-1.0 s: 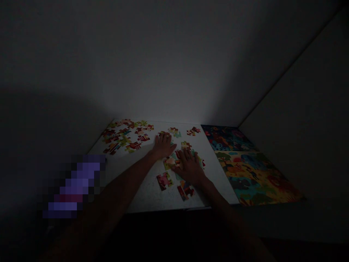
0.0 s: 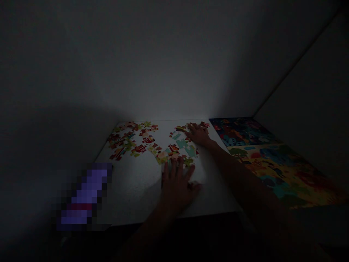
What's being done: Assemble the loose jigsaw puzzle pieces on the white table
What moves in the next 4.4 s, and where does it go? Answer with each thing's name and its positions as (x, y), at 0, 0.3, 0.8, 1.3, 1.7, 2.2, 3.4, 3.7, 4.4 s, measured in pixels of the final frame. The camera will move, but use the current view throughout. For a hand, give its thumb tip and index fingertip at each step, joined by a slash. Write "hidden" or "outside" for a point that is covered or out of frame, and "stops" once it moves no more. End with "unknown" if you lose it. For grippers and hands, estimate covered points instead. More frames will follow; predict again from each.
dark red puzzle piece: (190, 186) (173, 168) (176, 157) hidden hidden hidden hidden hidden hidden
mint green puzzle piece with red tip: (191, 151) (195, 159) (191, 184) (188, 190) (190, 192) (181, 164) (174, 155) (171, 151) (166, 182)
olive and brown puzzle piece: (181, 129) (191, 123) (191, 123) (191, 123) (192, 122) (200, 138) (200, 138) (200, 138) hidden
left hand: (202, 186)/(195, 166) (183, 168)/(177, 153) (183, 141)/(182, 134) (199, 137)/(201, 137) (192, 174)/(187, 156) (180, 152)/(173, 140) (185, 143)/(183, 137) (174, 141)/(170, 135) (162, 156)/(165, 148)
right hand: (186, 132)/(188, 124) (191, 143)/(193, 133) (186, 166)/(187, 150) (165, 166)/(163, 154) (183, 132)/(184, 126) (187, 146)/(190, 137) (205, 157)/(206, 144) (203, 153)/(207, 140) (202, 171)/(201, 162)

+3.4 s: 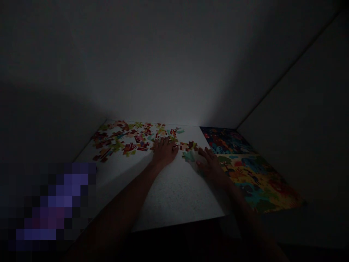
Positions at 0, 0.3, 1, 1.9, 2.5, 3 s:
mint green puzzle piece with red tip: (168, 160) (166, 156) (165, 188) (165, 188) (153, 176) (164, 169)
left hand: (177, 148)/(175, 142) (166, 146)/(162, 139) (153, 160)/(157, 152) (165, 152)/(163, 144) (155, 143)/(161, 136) (163, 166)/(165, 160)
right hand: (195, 164)/(196, 151) (193, 159)/(198, 147) (192, 177)/(191, 168) (193, 184)/(195, 176) (159, 173)/(163, 163) (174, 147)/(172, 144)

